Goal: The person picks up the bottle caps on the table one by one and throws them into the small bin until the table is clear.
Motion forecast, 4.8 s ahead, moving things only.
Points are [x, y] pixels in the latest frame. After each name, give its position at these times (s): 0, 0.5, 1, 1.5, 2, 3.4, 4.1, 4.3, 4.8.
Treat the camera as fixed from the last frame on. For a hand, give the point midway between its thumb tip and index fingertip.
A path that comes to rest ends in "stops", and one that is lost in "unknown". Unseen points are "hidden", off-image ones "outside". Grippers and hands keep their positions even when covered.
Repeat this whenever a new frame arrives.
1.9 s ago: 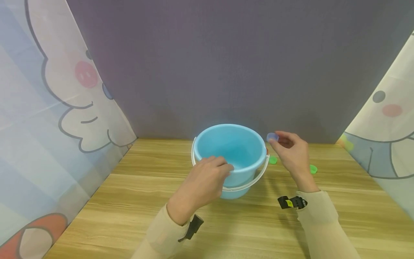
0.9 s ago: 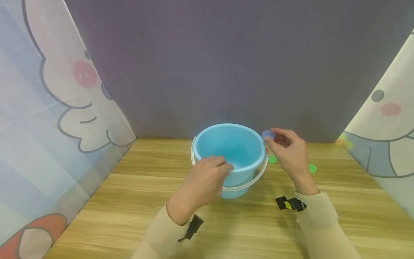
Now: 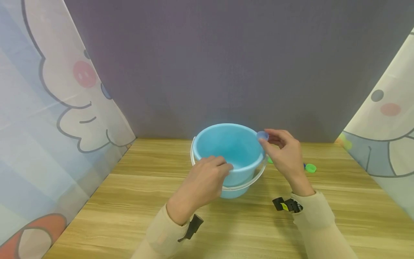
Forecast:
translucent pale blue bottle cap: [263, 136] [262, 137] [259, 138] [256, 139] [255, 140] [248, 142] [245, 143] stops
right hand: [265, 137] [264, 138] [261, 138] [257, 140] [256, 140] [249, 144] [246, 145] stops

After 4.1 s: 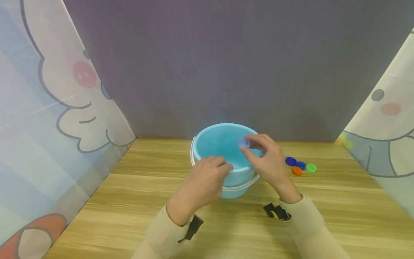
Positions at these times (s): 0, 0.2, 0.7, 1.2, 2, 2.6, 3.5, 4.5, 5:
right hand: [245, 145] [245, 145] [244, 145] [245, 145] [250, 143] [259, 138] [265, 136] [269, 135] [274, 136]

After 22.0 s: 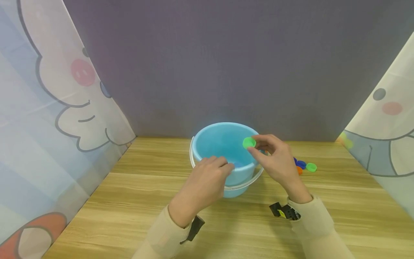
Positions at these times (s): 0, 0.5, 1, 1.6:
right hand: [252, 146] [253, 145] [257, 144] [268, 139]

